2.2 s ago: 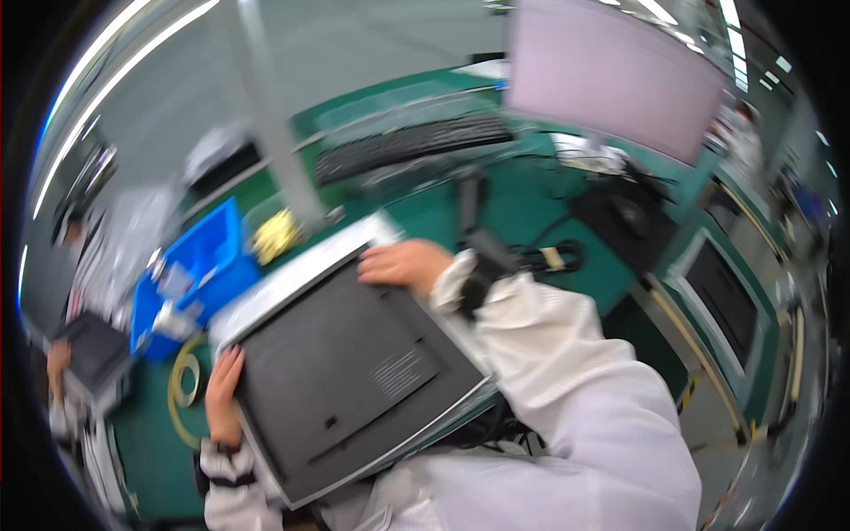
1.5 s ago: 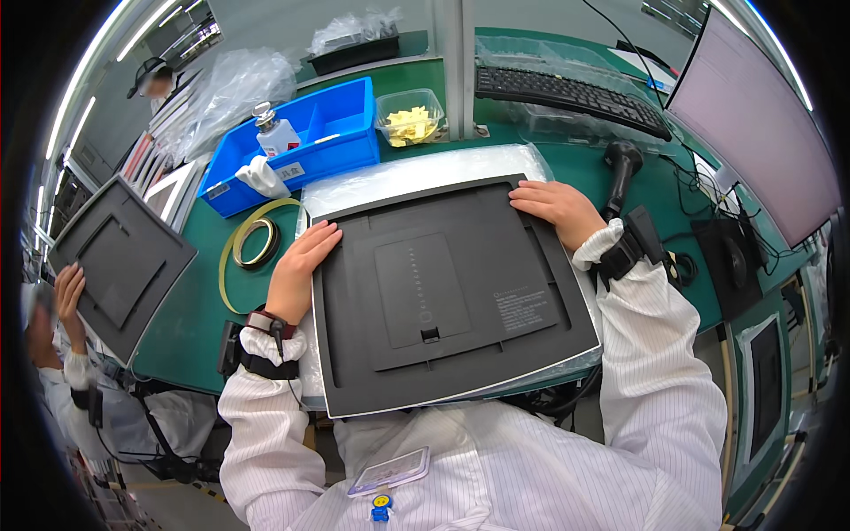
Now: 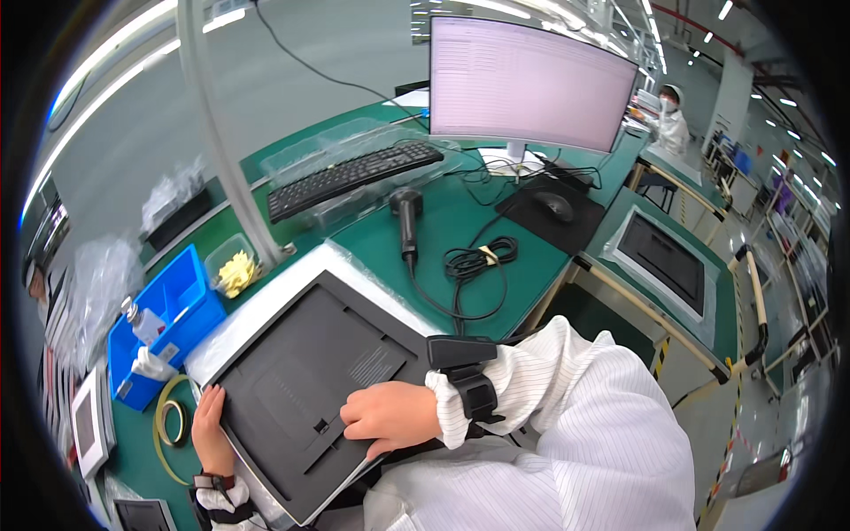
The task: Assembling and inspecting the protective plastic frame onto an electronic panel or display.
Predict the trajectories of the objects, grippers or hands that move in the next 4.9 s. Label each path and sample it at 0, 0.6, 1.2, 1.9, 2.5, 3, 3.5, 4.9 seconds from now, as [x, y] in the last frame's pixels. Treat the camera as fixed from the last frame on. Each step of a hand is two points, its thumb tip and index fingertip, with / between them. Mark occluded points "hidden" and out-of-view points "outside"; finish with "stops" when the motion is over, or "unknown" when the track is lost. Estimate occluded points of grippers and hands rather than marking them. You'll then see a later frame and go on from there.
right hand: [378, 457]/[359, 435] [380, 454]/[354, 433] [392, 436]/[371, 420] [333, 420]/[317, 402] [328, 411]/[311, 394] [325, 404]/[312, 394] stops

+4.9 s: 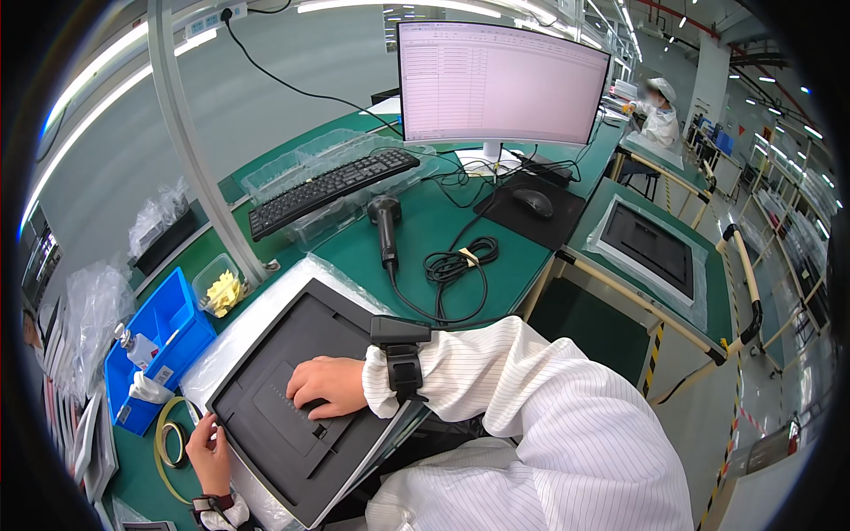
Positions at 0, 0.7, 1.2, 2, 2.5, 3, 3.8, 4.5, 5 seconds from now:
left hand: [217, 431]/[212, 417] [217, 431]/[212, 417] [217, 431]/[212, 417] [217, 432]/[212, 418] [218, 431]/[210, 416] [231, 435]/[209, 412] [229, 439]/[218, 420] [229, 436]/[220, 422] [236, 430]/[227, 417]

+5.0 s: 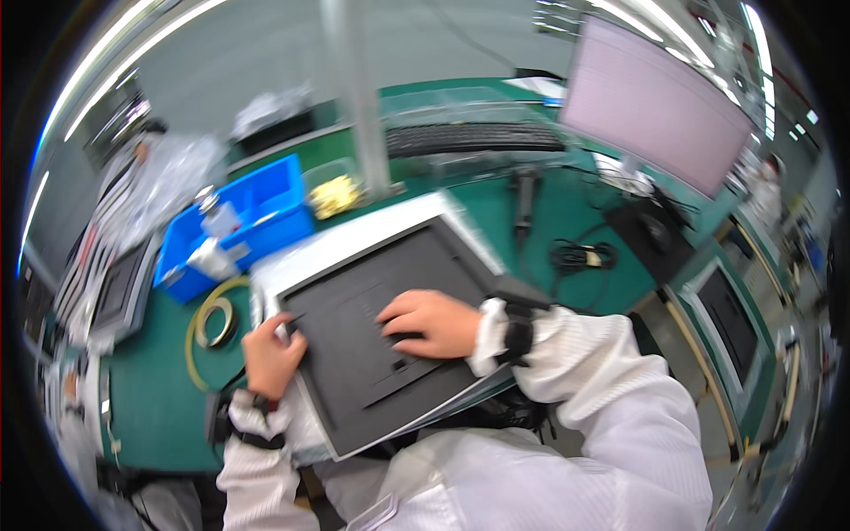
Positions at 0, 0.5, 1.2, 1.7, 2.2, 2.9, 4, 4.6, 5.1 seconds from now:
right hand: [400, 350]/[389, 335] [417, 361]/[401, 346] [415, 362]/[410, 355] [420, 362]/[417, 355] [421, 362]/[410, 359] [395, 301]/[386, 295] [430, 354]/[393, 347] [435, 325]/[402, 317] [401, 293]/[387, 283]

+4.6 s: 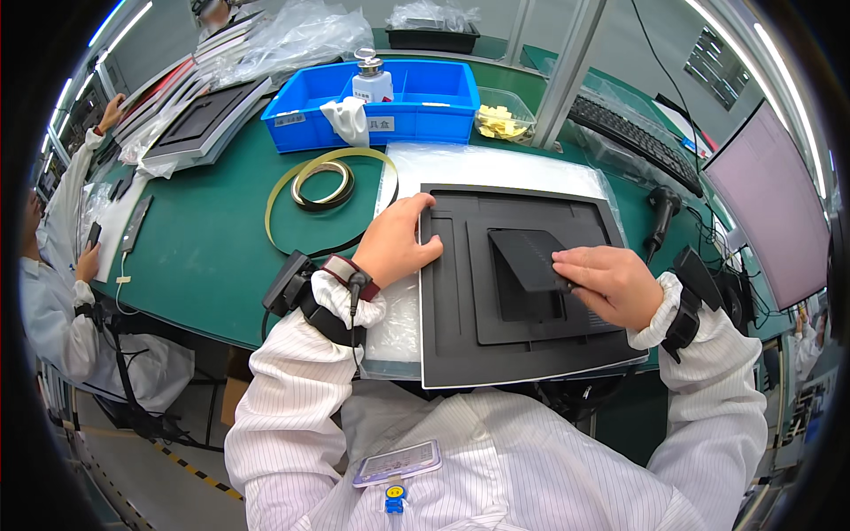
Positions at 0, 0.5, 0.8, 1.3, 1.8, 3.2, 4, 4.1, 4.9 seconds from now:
black plastic back cover with kickstand: [527, 279] [527, 281] [528, 282] [530, 268] [542, 256] [550, 240] [540, 237] [541, 238] [542, 227]
right hand: [581, 290]/[562, 267] [558, 244]/[549, 228] [514, 201]/[513, 188] [515, 185]/[519, 181] [518, 168]/[516, 167] [517, 165]/[521, 172] [516, 160]/[513, 160] stops

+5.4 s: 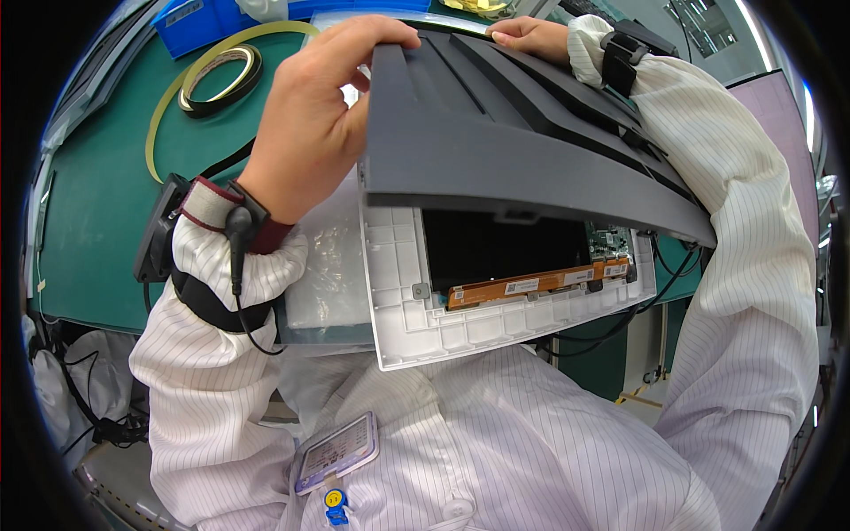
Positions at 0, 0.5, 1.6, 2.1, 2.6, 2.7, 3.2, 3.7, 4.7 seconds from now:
black plastic back cover with kickstand: [534, 125] [539, 121] [536, 135] [560, 139] [566, 142] [559, 141] [565, 139] [571, 143] [562, 158]
left hand: [402, 73]/[410, 41] [405, 110]/[413, 42] [408, 88]/[408, 49] [411, 95]/[409, 56] [413, 85]/[417, 48] [411, 85]/[415, 47] [420, 84]/[422, 48] [427, 88]/[420, 46] [427, 150]/[432, 106]
right hand: [493, 42]/[485, 47] [493, 41]/[486, 44] [487, 47]/[483, 51] [522, 46]/[507, 43] [660, 211]/[589, 106] [648, 200]/[585, 98] [643, 172]/[599, 103] [638, 143]/[606, 95] [631, 204]/[622, 150]

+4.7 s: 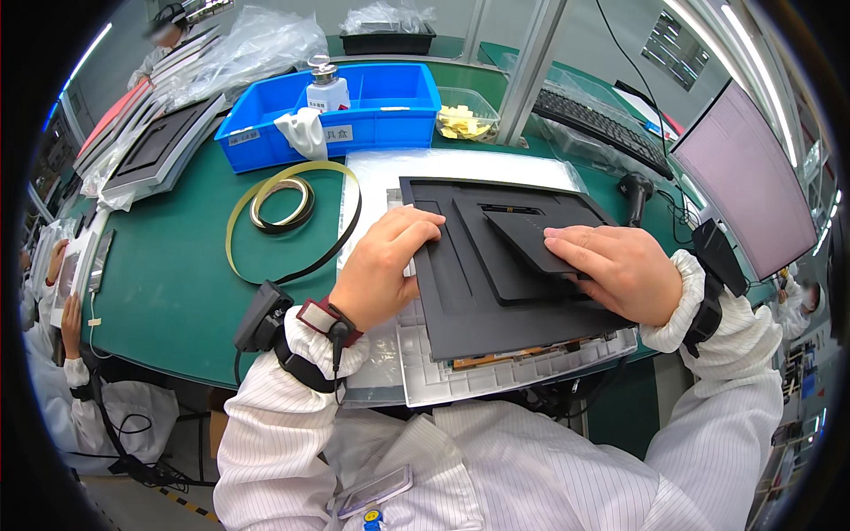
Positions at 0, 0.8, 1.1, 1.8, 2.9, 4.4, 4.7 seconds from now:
black plastic back cover with kickstand: [518, 260] [519, 261] [516, 263] [517, 273] [505, 282] stops
left hand: [433, 267]/[431, 239] [424, 268]/[434, 244] [424, 267]/[433, 245] [424, 288]/[435, 259] [403, 312]/[440, 285] [400, 320]/[432, 303] [402, 315]/[431, 300]
right hand: [578, 279]/[556, 245] [552, 284]/[532, 243] [554, 282]/[521, 239] [546, 300]/[504, 232] [546, 320]/[491, 246] [528, 325]/[481, 236] [560, 307]/[505, 233]

